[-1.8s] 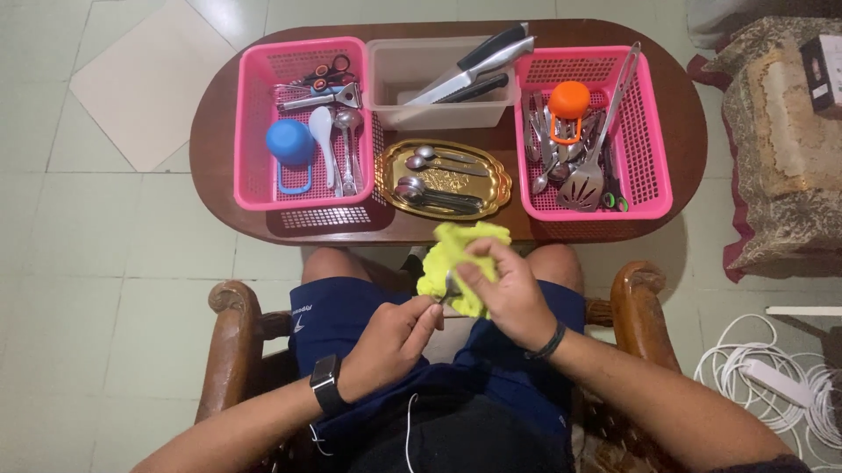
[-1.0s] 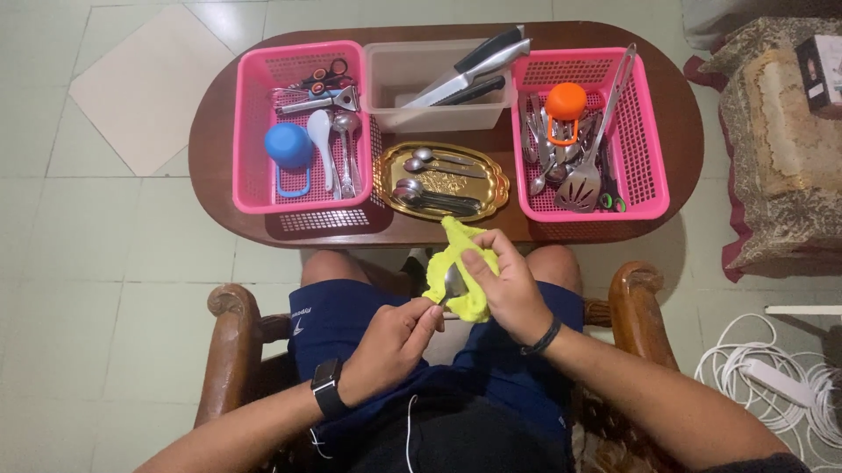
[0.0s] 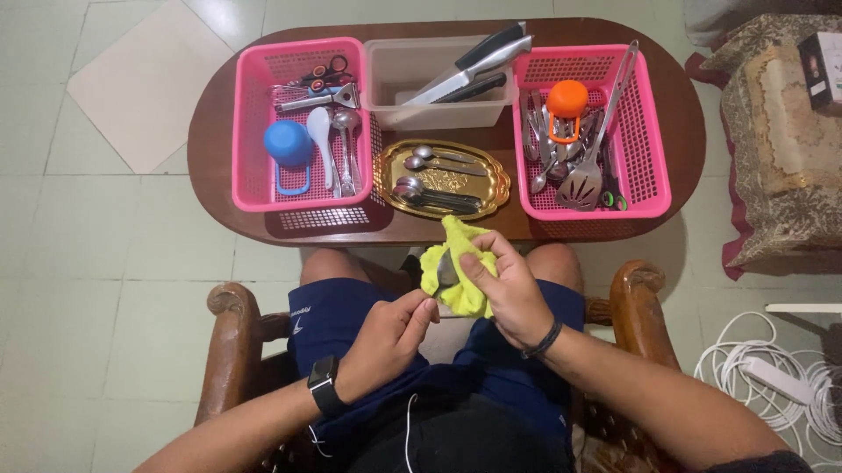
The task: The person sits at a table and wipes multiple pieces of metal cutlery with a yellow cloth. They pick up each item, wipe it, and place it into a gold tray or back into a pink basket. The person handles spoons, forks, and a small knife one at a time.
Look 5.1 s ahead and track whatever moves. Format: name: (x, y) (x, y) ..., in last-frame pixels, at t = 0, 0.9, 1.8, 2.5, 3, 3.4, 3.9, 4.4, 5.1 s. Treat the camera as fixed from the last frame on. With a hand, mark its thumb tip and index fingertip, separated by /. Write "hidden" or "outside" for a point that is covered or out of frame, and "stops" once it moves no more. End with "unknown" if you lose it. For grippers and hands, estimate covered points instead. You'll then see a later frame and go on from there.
yellow cloth: (455, 268) (456, 272) (442, 280) (443, 274) (448, 270) (451, 271) (451, 268) (477, 247) (453, 267)
metal tablespoon: (435, 292) (437, 300) hidden hidden hidden hidden hidden (423, 267) hidden
left hand: (433, 305)/(435, 324) (433, 315)/(424, 327) (430, 315)/(421, 332) (429, 297)/(420, 313) (439, 320)/(431, 322) (440, 321)/(434, 323) (438, 321)/(435, 317) (416, 284)/(424, 280) (441, 313)/(452, 296)
right hand: (464, 257)/(467, 256) (455, 272)/(459, 268) (435, 328)/(429, 322) (443, 273)/(442, 275) (444, 284)/(446, 287) (447, 283)/(449, 281) (448, 284)/(449, 281) (495, 233)/(491, 237) (439, 280)/(444, 275)

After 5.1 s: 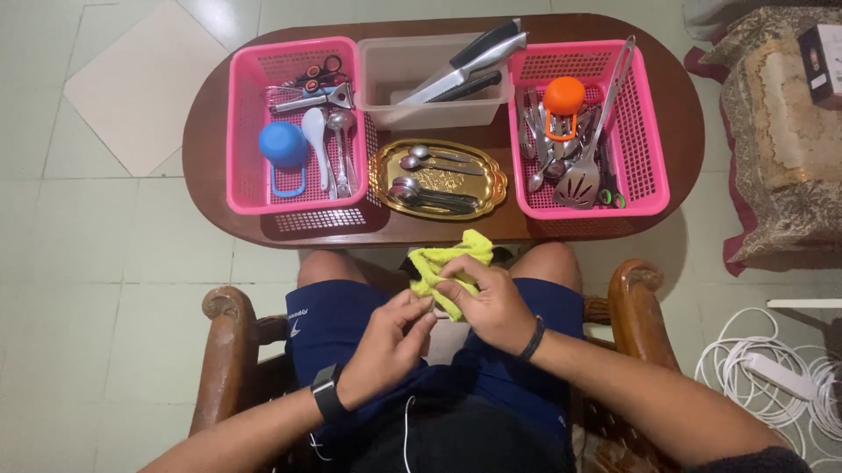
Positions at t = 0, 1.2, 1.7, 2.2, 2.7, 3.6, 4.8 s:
yellow cloth: (449, 268) (431, 299) (432, 300) (464, 315) (483, 282) (483, 275) (591, 182)
metal tablespoon: hidden hidden (394, 273) (391, 265) (395, 236) (440, 193) hidden
left hand: (437, 314)/(448, 297) (416, 301)/(424, 293) (352, 242)/(362, 235) (369, 251)/(361, 205) (384, 234)/(380, 225) (421, 196)/(420, 189) (496, 165)/(502, 162)
right hand: (434, 282)/(439, 277) (429, 331)/(418, 320) (438, 320)/(431, 312) (445, 295)/(447, 301) (470, 286)/(479, 280) (472, 282)/(482, 278) (604, 172)/(604, 180)

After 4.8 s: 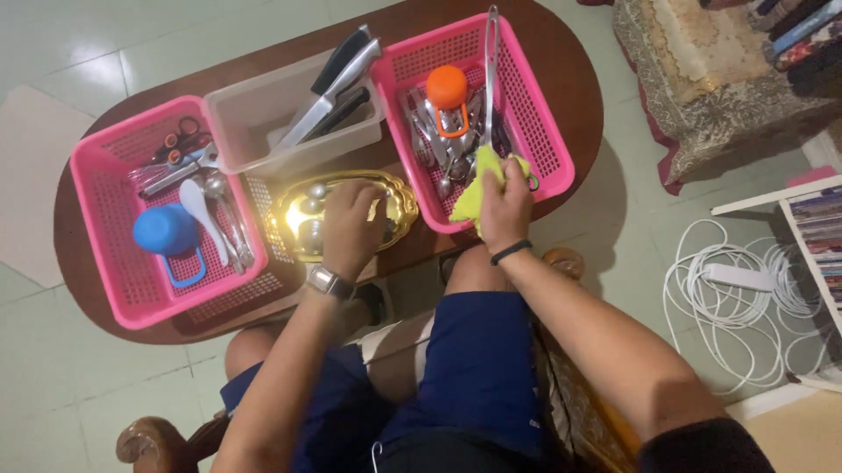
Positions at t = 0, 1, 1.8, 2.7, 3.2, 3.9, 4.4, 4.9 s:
yellow cloth: (482, 187) (480, 181) (467, 180) (347, 409) (367, 371) (357, 383) (376, 349) (357, 376)
small metal butter knife: hidden hidden (348, 117) (340, 394) (349, 403) (350, 400) (337, 374) (338, 372)
left hand: (381, 197)/(385, 194) (436, 131)/(434, 129) (338, 141)/(359, 142) (335, 433)/(345, 453) (334, 437)/(361, 438) (348, 446)/(364, 439) (328, 420)/(351, 413) (332, 424)/(341, 429)
right hand: (491, 173)/(494, 181) (489, 166)/(483, 177) (467, 179)/(463, 190) (339, 437)/(353, 430) (358, 385)/(375, 380) (352, 404)/(362, 396) (386, 387)/(364, 378) (366, 404)/(338, 401)

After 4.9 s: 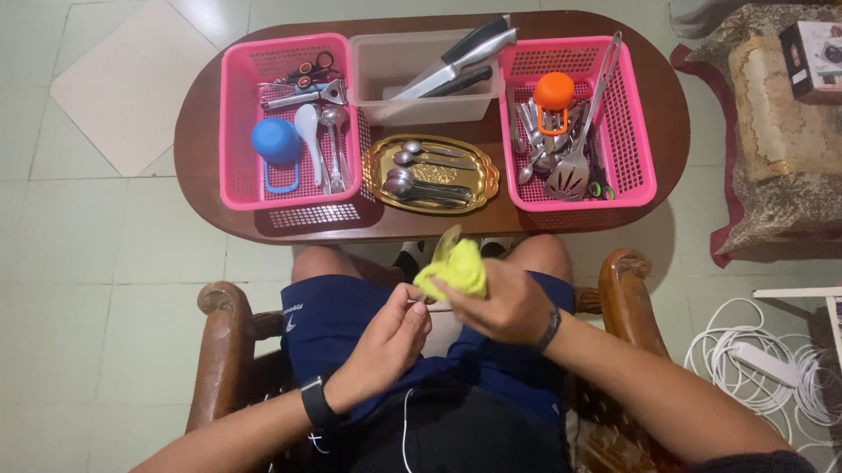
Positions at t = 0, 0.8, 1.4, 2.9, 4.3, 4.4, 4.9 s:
yellow cloth: (454, 272) (471, 262) (450, 288) (445, 284) (447, 275) (444, 274) (517, 217)
left hand: (423, 305)/(426, 315) (423, 312)/(436, 314) (424, 310)/(431, 322) (423, 302)/(447, 290) (434, 312)/(438, 295) (442, 316)/(430, 313) (441, 316)/(434, 314)
right hand: (452, 301)/(436, 285) (465, 291)/(452, 267) (450, 313)/(430, 293) (449, 303)/(425, 285) (453, 278)/(441, 262) (446, 285)/(433, 275) (526, 214)/(533, 200)

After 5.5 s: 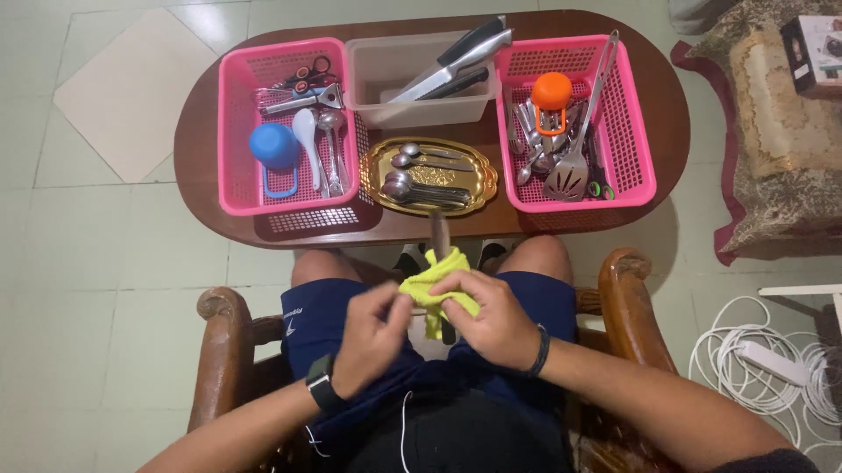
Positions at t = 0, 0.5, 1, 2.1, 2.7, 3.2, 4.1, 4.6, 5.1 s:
yellow cloth: (437, 286) (425, 311) (426, 307) (471, 298) (473, 280) (470, 266) stops
small metal butter knife: (443, 267) (395, 271) (383, 258) (428, 231) (433, 174) stops
left hand: (411, 295)/(414, 317) (380, 248)/(380, 273) (389, 251)/(392, 261) (431, 235)/(444, 231) (434, 172)/(433, 176) (442, 171)/(441, 171) (448, 172)/(445, 171) (437, 166)/(438, 166) (409, 160)/(408, 153)
right hand: (440, 300)/(427, 287) (431, 321)/(417, 318) (432, 315)/(418, 310) (456, 258)/(453, 276) (468, 252)/(465, 274) stops

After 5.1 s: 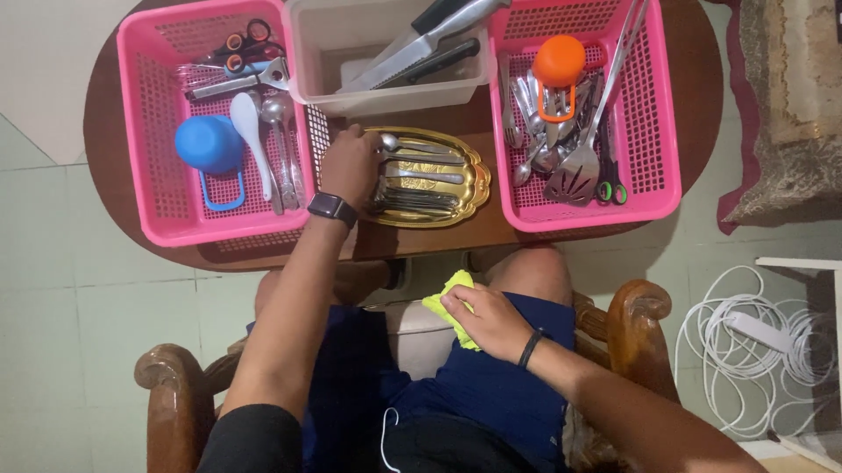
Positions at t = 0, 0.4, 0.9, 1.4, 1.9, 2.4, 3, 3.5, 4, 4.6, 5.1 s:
yellow cloth: (453, 305) (451, 304) (450, 301) (605, 208) (626, 204) (627, 204) (432, 342) (446, 390) (440, 400) (401, 434) (411, 385)
small metal teaspoon: (530, 162) (530, 162) (530, 162) (530, 162) (530, 159) (531, 155) (431, 323) (405, 422) (404, 408) (404, 376) (400, 394)
left hand: (379, 158)/(378, 150) (387, 160)/(380, 150) (388, 161)/(393, 134) (506, 187)/(501, 186) (538, 162)/(536, 164) (529, 157)/(523, 159) (418, 391)/(411, 386) outside/(411, 469) outside/(402, 432) (381, 448)/(390, 448) (386, 438)/(380, 458)
right hand: (446, 292)/(447, 312) (446, 296)/(445, 312) (447, 294)/(445, 310) (644, 197)/(633, 195) (645, 197)/(628, 200) (643, 196)/(629, 199) (421, 368)/(436, 361) (427, 413)/(456, 414) (424, 421)/(445, 411) (394, 467)/(372, 457) (406, 416)/(388, 402)

